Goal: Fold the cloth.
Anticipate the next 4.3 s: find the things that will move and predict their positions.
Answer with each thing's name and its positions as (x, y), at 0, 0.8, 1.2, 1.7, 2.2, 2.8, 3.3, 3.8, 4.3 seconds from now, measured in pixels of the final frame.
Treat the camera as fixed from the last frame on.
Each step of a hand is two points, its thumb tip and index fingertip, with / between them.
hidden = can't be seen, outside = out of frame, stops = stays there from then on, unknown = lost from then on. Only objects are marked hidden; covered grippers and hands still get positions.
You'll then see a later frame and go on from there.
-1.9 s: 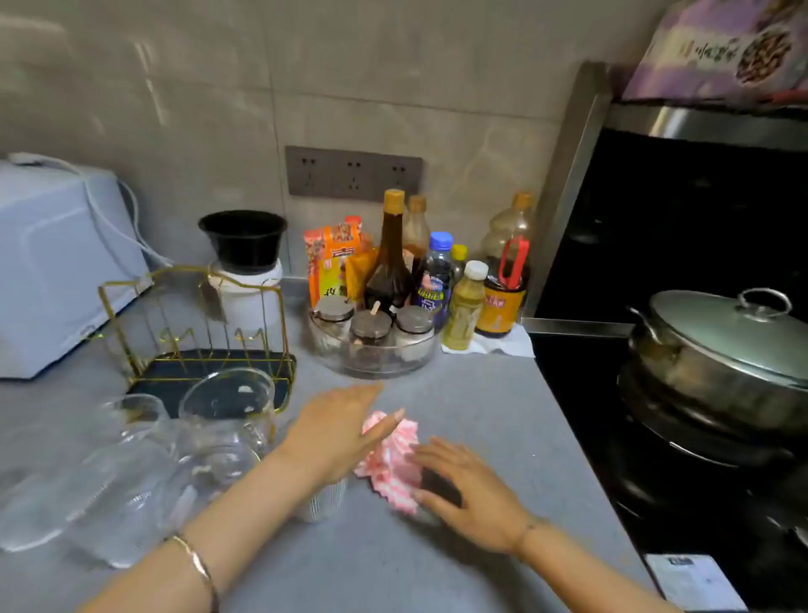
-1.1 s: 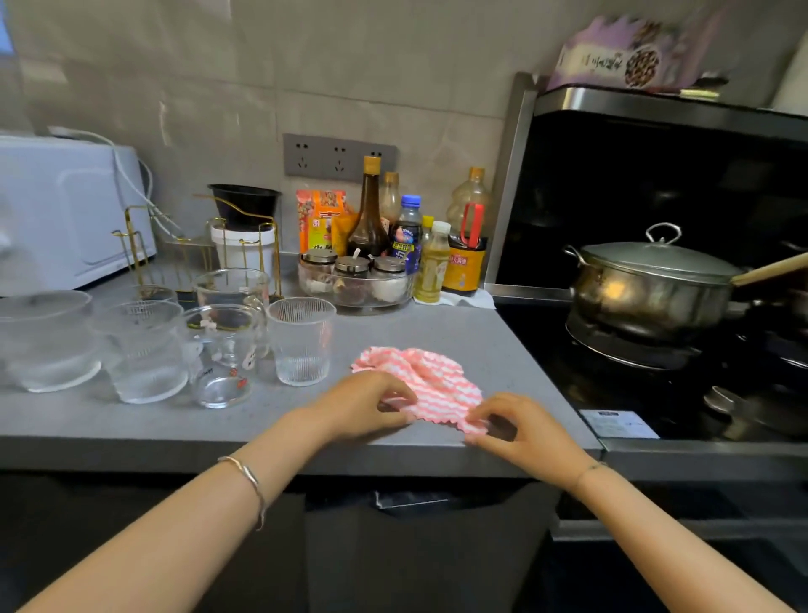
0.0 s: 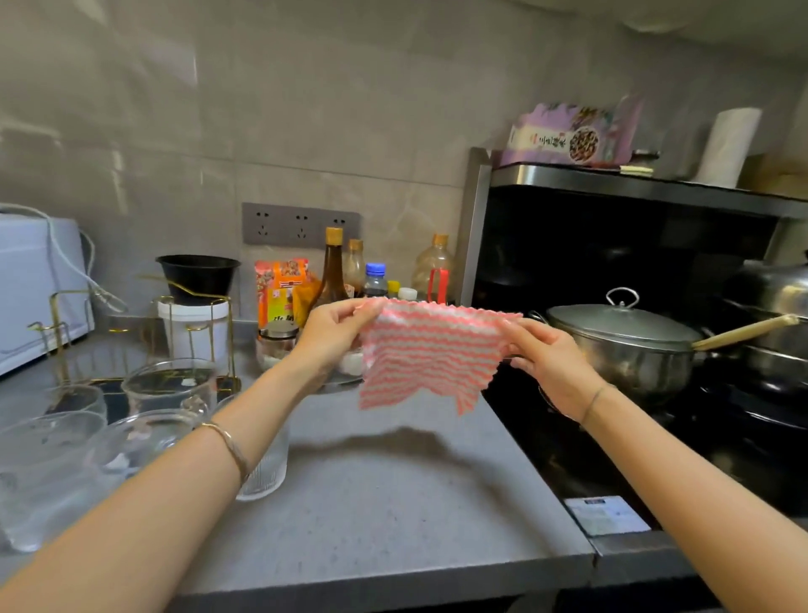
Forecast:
pink and white striped cloth: (432, 351) (418, 482) (427, 489) (412, 475) (407, 422) (432, 383) (425, 512) (423, 486) (435, 490)
left hand: (379, 300)/(384, 298) (367, 439)/(365, 443) (407, 469)/(401, 450) (428, 432)/(430, 438) (418, 373)/(432, 372) (410, 339)/(418, 344) (396, 487)/(395, 498) (400, 446)/(396, 452) (430, 483)/(446, 463)
right hand: (499, 322)/(487, 322) (469, 450)/(467, 458) (438, 469)/(455, 470) (452, 457)/(442, 451) (461, 408)/(444, 412) (463, 345)/(452, 341) (463, 509)/(450, 513) (454, 472)/(458, 477) (446, 496)/(466, 483)

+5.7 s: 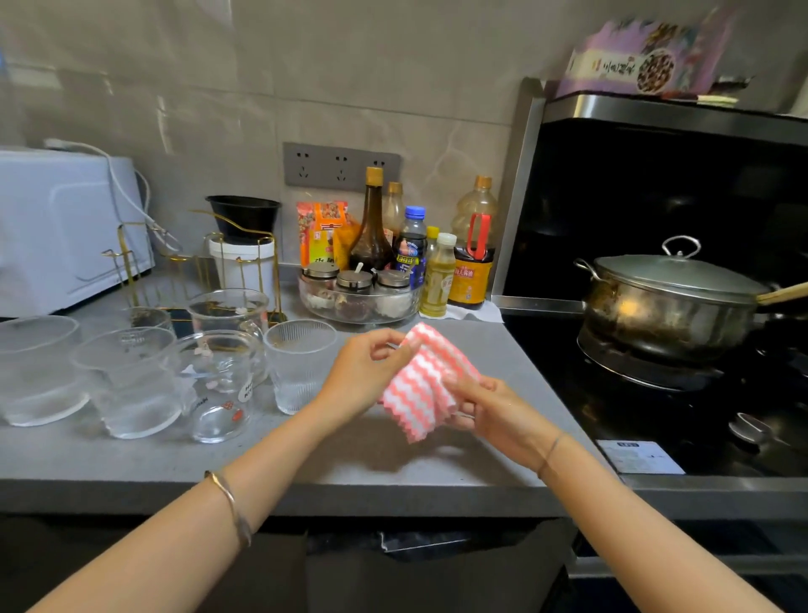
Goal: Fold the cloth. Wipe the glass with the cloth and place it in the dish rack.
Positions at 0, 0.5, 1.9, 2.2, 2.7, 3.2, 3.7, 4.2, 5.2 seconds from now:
pink and white striped cloth: (425, 379) (385, 353) (369, 295) (377, 280) (363, 313) (359, 293) (373, 257) (364, 261) (366, 267)
ribbed clear glass tumbler: (300, 367) (300, 367) (351, 287) (363, 290) (358, 279) (355, 287) (353, 303) stops
left hand: (419, 341)/(421, 351) (323, 356)/(299, 303) (321, 246)/(391, 275) (345, 248)/(401, 269) (330, 239)/(404, 281) (327, 246)/(391, 272) (337, 254)/(387, 262) (328, 250)/(387, 267) (337, 252)/(388, 265)
right hand: (442, 380)/(428, 378) (404, 328)/(384, 330) (365, 320)/(347, 274) (368, 301)/(348, 257) (355, 336)/(331, 294) (349, 318)/(327, 273) (371, 274)/(356, 226) (356, 281)/(343, 225) (363, 281)/(352, 224)

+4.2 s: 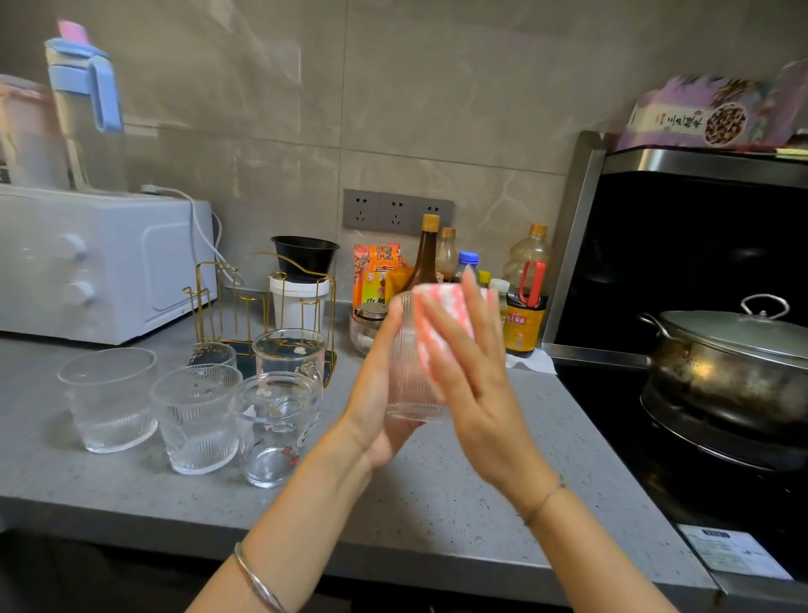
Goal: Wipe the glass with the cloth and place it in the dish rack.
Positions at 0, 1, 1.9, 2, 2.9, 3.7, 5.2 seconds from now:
pink and white striped cloth: (444, 322) (447, 329) (437, 359) (423, 386) (420, 395) (413, 393) (447, 326)
ribbed clear glass tumbler: (422, 358) (425, 362) (421, 365) (419, 354) (410, 349) (405, 353) (414, 369)
left hand: (403, 306)/(459, 324) (414, 309)/(460, 322) (404, 310)/(459, 332) (392, 306)/(459, 340) (375, 301)/(444, 327) (370, 304)/(446, 333) (375, 315)/(450, 327)
right hand: (436, 342)/(425, 286) (443, 343)/(435, 285) (421, 381)/(415, 318) (404, 422)/(399, 355) (418, 416)/(408, 352) (408, 411)/(396, 349) (448, 339)/(441, 280)

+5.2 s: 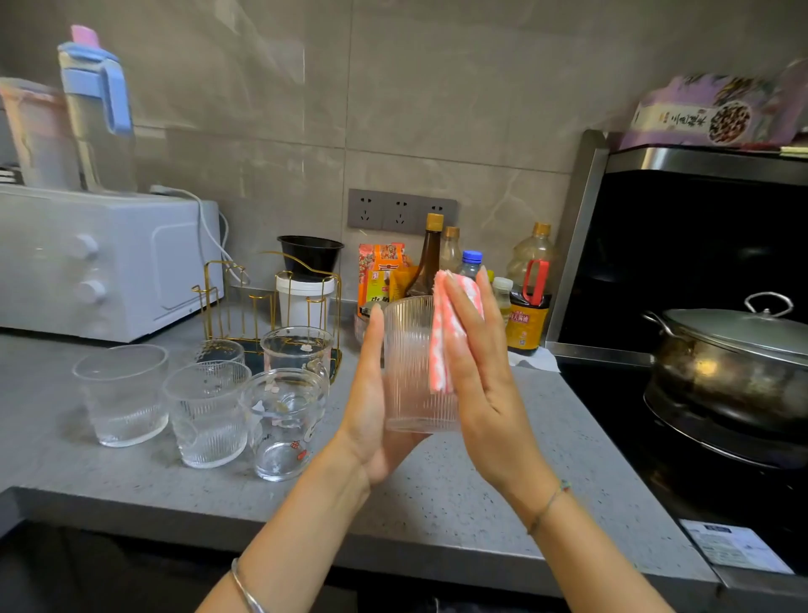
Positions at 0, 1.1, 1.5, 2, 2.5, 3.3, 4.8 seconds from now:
pink and white striped cloth: (452, 322) (443, 329) (429, 369) (454, 326) (441, 362) (466, 348) (469, 363)
ribbed clear glass tumbler: (419, 364) (419, 348) (425, 340) (425, 359) (432, 343) (444, 379) (466, 365)
left hand: (381, 312)/(454, 324) (407, 311)/(450, 320) (396, 311)/(456, 327) (418, 322)/(458, 331) (407, 314)/(471, 334) (426, 340)/(464, 356) (418, 312)/(444, 324)
right hand: (453, 334)/(446, 277) (444, 341)/(438, 285) (413, 388)/(412, 326) (453, 334)/(453, 279) (431, 375)/(427, 318) (469, 281)/(443, 322) (445, 379)/(441, 347)

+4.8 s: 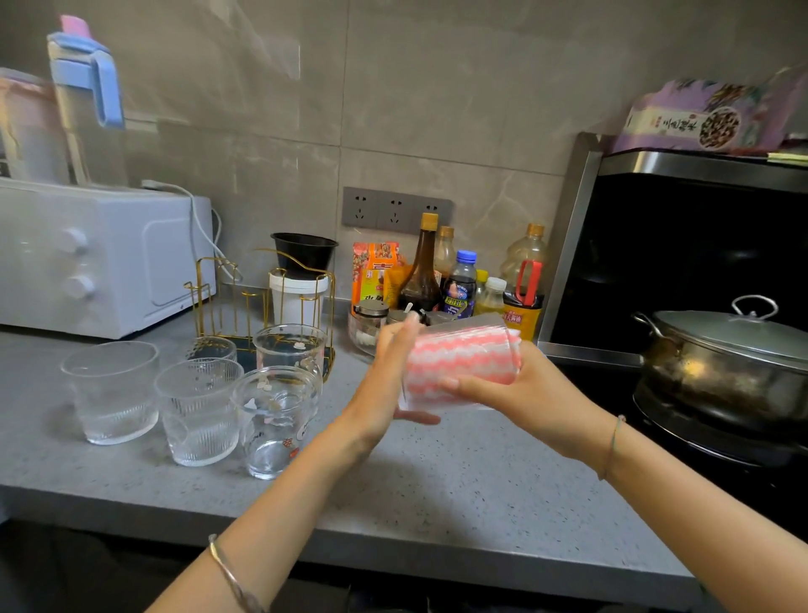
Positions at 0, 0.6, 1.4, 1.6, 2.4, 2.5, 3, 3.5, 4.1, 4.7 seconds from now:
ribbed clear glass tumbler: (460, 364) (449, 370) (447, 361) (451, 358) (443, 362) (447, 360) (441, 364) (446, 370) (450, 370) (442, 368)
left hand: (412, 311)/(438, 323) (432, 345)/(422, 330) (421, 343)/(413, 309) (414, 327)/(413, 292) (432, 344)/(416, 304) (431, 324)/(421, 296) (426, 334)/(417, 323) (392, 310)/(428, 341) (423, 336)/(425, 311) (425, 347)/(418, 324)
right hand: (438, 378)/(435, 345) (431, 382)/(430, 343) (435, 393)/(425, 332) (437, 390)/(432, 335) (434, 392)/(423, 336) (436, 391)/(432, 339) (462, 328)/(428, 341) (444, 349)/(421, 345) (446, 358)/(431, 341) (438, 348)/(414, 336)

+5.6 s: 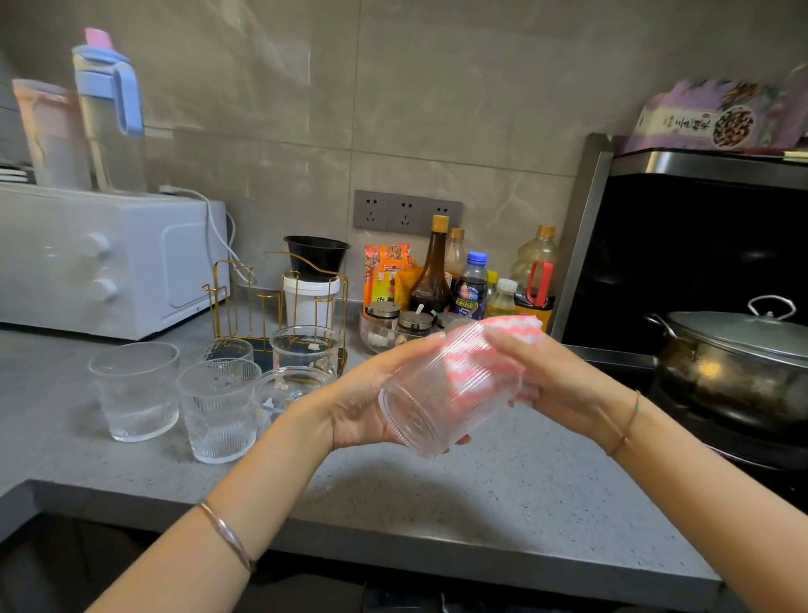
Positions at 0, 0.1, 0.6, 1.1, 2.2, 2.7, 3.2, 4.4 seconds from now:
pink and white striped cloth: (492, 358) (510, 353) (496, 328) (434, 373) (512, 329) (476, 328) (479, 349) (509, 330)
ribbed clear glass tumbler: (451, 388) (444, 387) (419, 353) (419, 344) (431, 366) (444, 381) (439, 390) (471, 348)
left hand: (439, 342)/(465, 365) (444, 346)/(456, 363) (405, 304)/(449, 344) (396, 302)/(468, 355) (416, 325)/(456, 354) (436, 368)/(461, 366) (425, 353)/(476, 372) (518, 396)/(483, 328)
right hand: (476, 335)/(459, 340) (496, 314)/(468, 333) (518, 313)/(478, 283) (422, 408)/(401, 357) (537, 283)/(501, 290) (481, 289)/(437, 318) (448, 325)/(446, 351) (483, 286)/(487, 326)

